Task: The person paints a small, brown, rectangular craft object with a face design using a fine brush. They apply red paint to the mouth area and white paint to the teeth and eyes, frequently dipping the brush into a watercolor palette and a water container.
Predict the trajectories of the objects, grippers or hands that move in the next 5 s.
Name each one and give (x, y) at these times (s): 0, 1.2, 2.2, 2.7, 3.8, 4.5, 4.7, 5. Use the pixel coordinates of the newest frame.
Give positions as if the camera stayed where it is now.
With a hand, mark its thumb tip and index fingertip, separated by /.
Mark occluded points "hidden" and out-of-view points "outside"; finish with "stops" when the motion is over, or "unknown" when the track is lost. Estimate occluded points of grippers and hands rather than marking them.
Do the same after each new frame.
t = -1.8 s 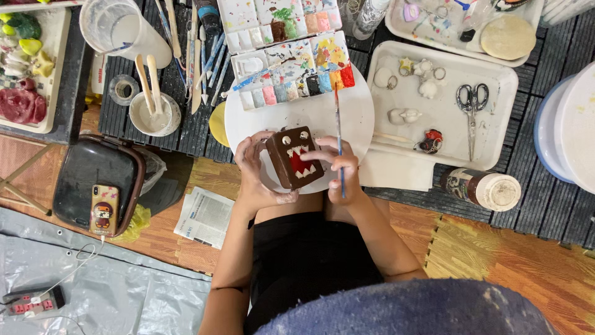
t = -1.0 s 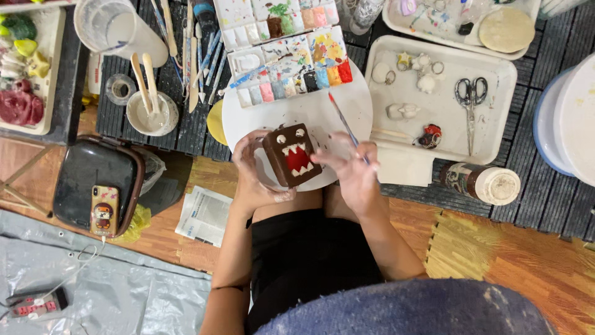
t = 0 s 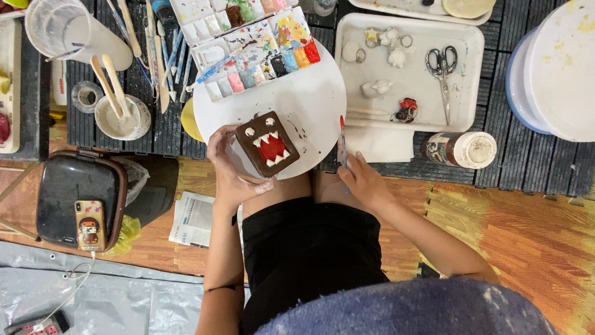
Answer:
fine blue-handled paintbrush: (344, 154) (396, 144) (351, 89) (359, 138) (310, 159) (311, 156) (303, 158) (318, 152)
left hand: (278, 176)/(220, 131) (271, 163)/(208, 117) (263, 173)/(201, 125) (271, 177)/(219, 126) (275, 175)/(219, 127) stops
right hand: (345, 177)/(343, 168) (395, 156)/(388, 153) (354, 91)/(351, 88) (380, 141)/(372, 136) (316, 160)/(311, 157) (316, 152)/(309, 153) (305, 157)/(300, 155) (326, 147)/(315, 149)

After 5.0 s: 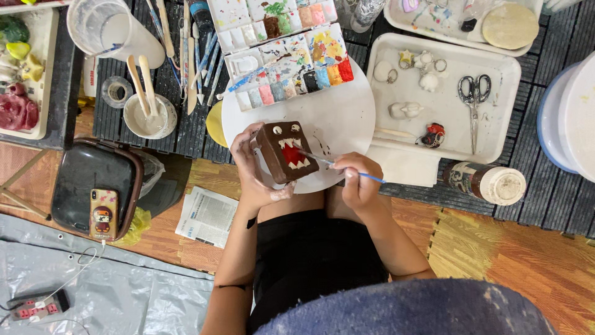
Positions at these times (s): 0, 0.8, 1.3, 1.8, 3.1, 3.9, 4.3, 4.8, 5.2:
fine blue-handled paintbrush: (340, 167) (324, 170) (321, 173) (322, 172) (331, 168) (345, 170) (381, 116) (378, 107) (391, 135)
right hand: (348, 163)/(338, 163) (323, 169)/(319, 168) (316, 177)/(317, 172) (318, 175)/(318, 171) (330, 167)/(327, 164) (351, 166)/(343, 167) (390, 124)/(383, 117) (386, 114)/(377, 107) (405, 135)/(403, 134)

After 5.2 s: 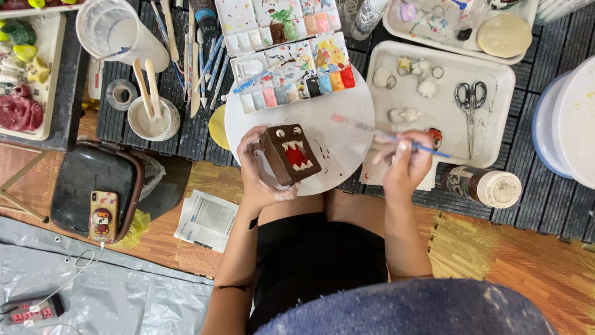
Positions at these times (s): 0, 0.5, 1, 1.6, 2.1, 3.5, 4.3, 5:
brown box with monster face: (290, 154) (290, 151) (290, 150) (288, 150) (290, 151) (283, 147) (279, 144) (273, 146)
fine blue-handled paintbrush: (390, 137) (360, 163) (350, 159) (327, 171) (326, 164) (311, 159) (349, 172) (379, 156)
left hand: (298, 183)/(256, 135) (297, 176)/(254, 131) (297, 176)/(253, 131) (298, 179)/(254, 133) (301, 180)/(254, 131) (289, 172)/(244, 124) (277, 169)/(240, 122) (265, 163)/(241, 119)
right hand: (405, 137)/(402, 136) (372, 165)/(368, 160) (354, 160)/(351, 157) (323, 162)/(320, 160) (323, 161)/(318, 156) (310, 158)/(304, 153) (356, 173)/(350, 170) (393, 159)/(391, 155)

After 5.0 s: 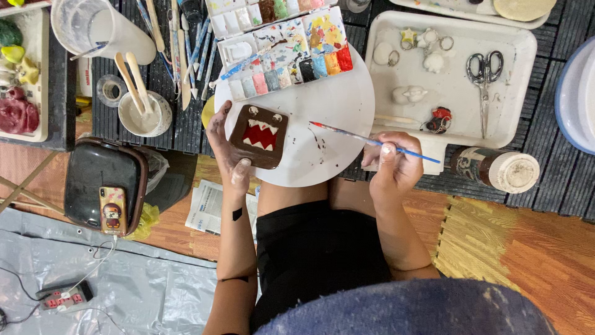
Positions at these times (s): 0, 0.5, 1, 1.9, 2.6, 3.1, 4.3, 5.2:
brown box with monster face: (258, 137) (257, 141) (258, 148) (264, 152) (266, 152) (267, 153) (270, 154) (279, 154)
fine blue-handled paintbrush: (374, 141) (383, 102) (376, 99) (316, 176) (301, 181) (293, 179) (309, 181) (374, 180)
left hand: (249, 158)/(223, 110) (236, 159)/(238, 111) (237, 164)/(242, 111) (245, 171)/(253, 115) (248, 176)/(255, 119) (251, 176)/(256, 121) (255, 176)/(256, 121) (292, 190)/(242, 143)
right hand: (389, 144)/(387, 139) (391, 108)/(383, 99) (382, 108)/(376, 99) (324, 178)/(321, 175) (301, 181)/(297, 180) (293, 179)/(289, 175) (309, 183)/(306, 182) (393, 193)/(387, 180)

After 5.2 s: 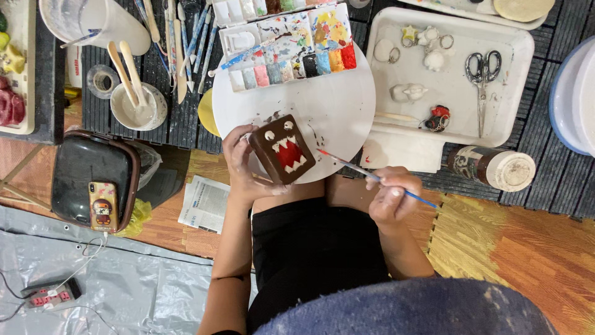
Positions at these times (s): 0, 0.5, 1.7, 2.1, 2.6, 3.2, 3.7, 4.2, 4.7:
brown box with monster face: (282, 150) (280, 146) (275, 153) (272, 155) (278, 165) (282, 165) stops
fine blue-handled paintbrush: (377, 178) (379, 180) (346, 180) (334, 188) (334, 171) (317, 180) (322, 190) (322, 190) (327, 176)
left hand: (294, 186)/(245, 138) (297, 176)/(231, 137) (295, 178)/(254, 112) (292, 181)/(255, 129) (291, 183)/(264, 141) (292, 188)/(274, 143) (293, 185)/(275, 137) stops
right hand: (396, 191)/(389, 178) (402, 197)/(399, 187) (354, 183)/(355, 177) (338, 188)/(338, 185) (336, 172)/(331, 170) (313, 178)/(313, 175) (318, 190)/(319, 185) (319, 187)/(320, 184) (323, 175)/(324, 172)

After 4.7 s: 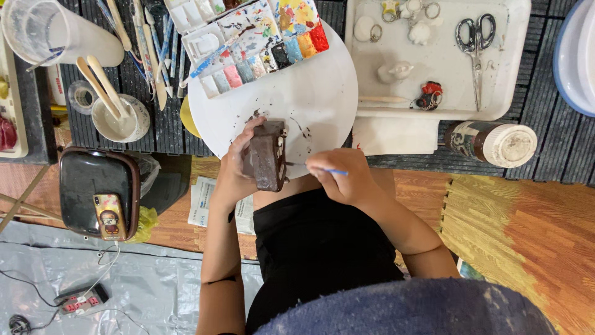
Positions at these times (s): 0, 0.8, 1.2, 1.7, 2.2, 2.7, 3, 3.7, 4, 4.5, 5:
brown box with monster face: (267, 155) (266, 150) (269, 146) (268, 146) (270, 147) (270, 146) (271, 146) (270, 146) (269, 145) (265, 144) (278, 143)
fine blue-handled paintbrush: (315, 167) (392, 88) (363, 84) (362, 81) (370, 150) (319, 179) (313, 181) (302, 181) (331, 166) (341, 153) (334, 171)
left hand: (285, 177)/(253, 131) (286, 170)/(248, 124) (290, 174)/(248, 111) (288, 175)/(250, 109) (284, 175)/(261, 106) (283, 174)/(258, 106) (282, 173)/(262, 109) (281, 176)/(266, 108) (279, 178)/(261, 109) (278, 167)/(235, 133) (265, 162)/(249, 118)
right hand: (312, 167)/(311, 165) (408, 105)/(399, 95) (370, 88)/(361, 82) (371, 85)/(361, 81) (390, 152)/(380, 146) (318, 181)/(318, 177) (307, 179)/(308, 177) (297, 179)/(299, 177) (340, 164)/(333, 163) (368, 147)/(354, 150) (337, 172)/(334, 167)

